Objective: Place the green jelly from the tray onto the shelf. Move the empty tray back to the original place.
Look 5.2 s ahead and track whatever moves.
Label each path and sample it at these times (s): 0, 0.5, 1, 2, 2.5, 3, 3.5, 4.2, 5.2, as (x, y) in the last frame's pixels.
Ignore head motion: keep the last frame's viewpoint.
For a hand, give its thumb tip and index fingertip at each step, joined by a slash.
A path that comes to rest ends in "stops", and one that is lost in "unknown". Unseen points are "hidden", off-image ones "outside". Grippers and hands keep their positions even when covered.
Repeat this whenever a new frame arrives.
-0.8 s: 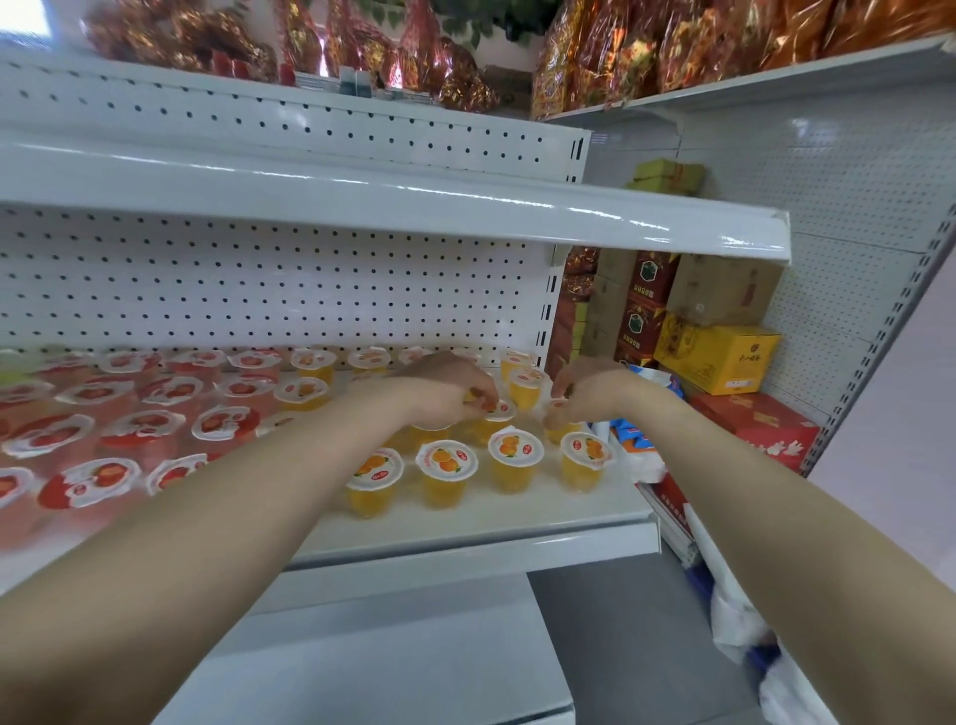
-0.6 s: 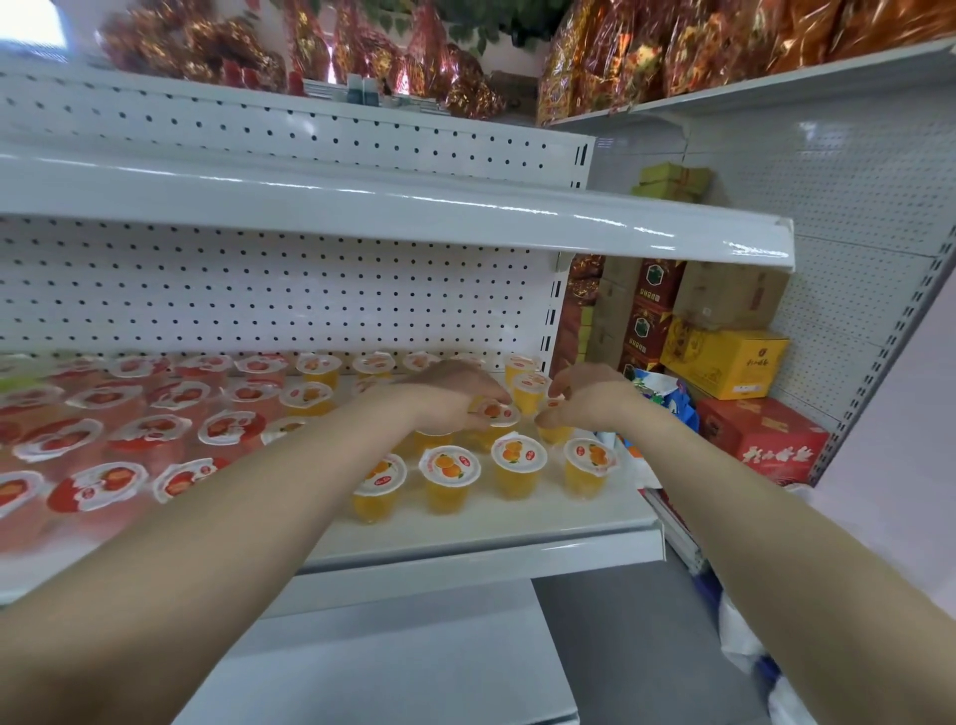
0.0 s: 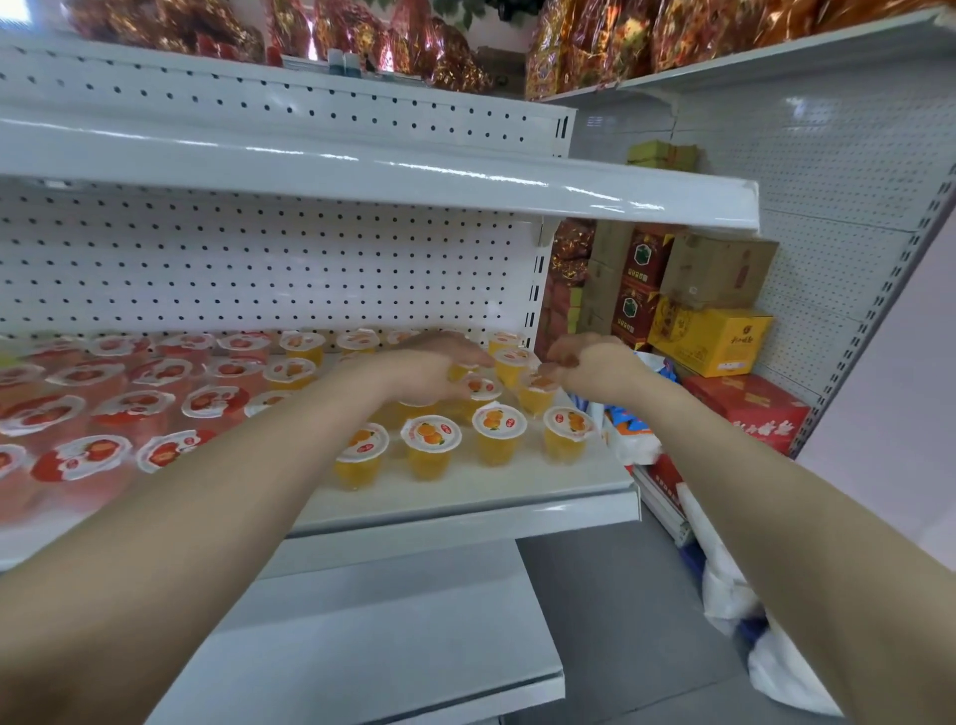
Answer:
left hand: (478, 387)/(493, 363) (507, 449)/(501, 408) (483, 442)/(485, 376) (441, 461)/(423, 422) (420, 427)/(408, 378) (312, 427)/(322, 372) (187, 708)/(192, 556) unknown
right hand: (533, 368)/(545, 365) (541, 441)/(556, 405) (538, 446)/(548, 382) (481, 438)/(500, 411) (476, 398)/(480, 377) (405, 406)/(399, 359) (418, 545)/(378, 446) outside outside

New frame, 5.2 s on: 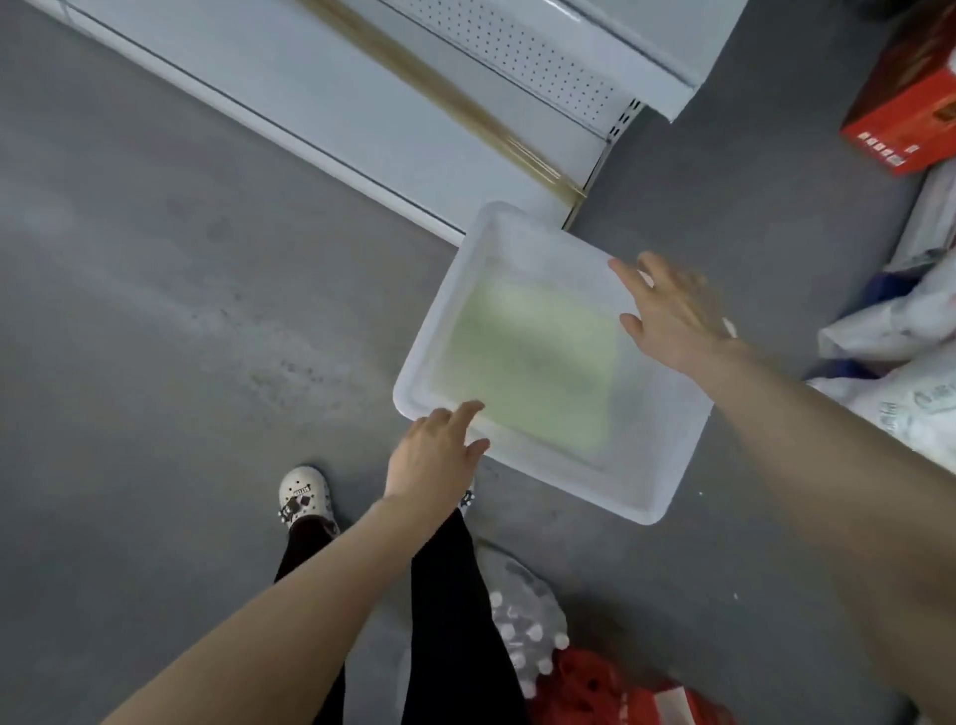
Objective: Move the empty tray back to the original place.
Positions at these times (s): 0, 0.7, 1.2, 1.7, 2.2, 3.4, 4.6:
translucent white plastic tray: (556, 363) (418, 391) outside outside outside hidden hidden
left hand: (485, 437)/(480, 400) (338, 487)/(325, 435) outside outside unknown
right hand: (625, 310)/(621, 256) (513, 318)/(486, 304) outside outside unknown

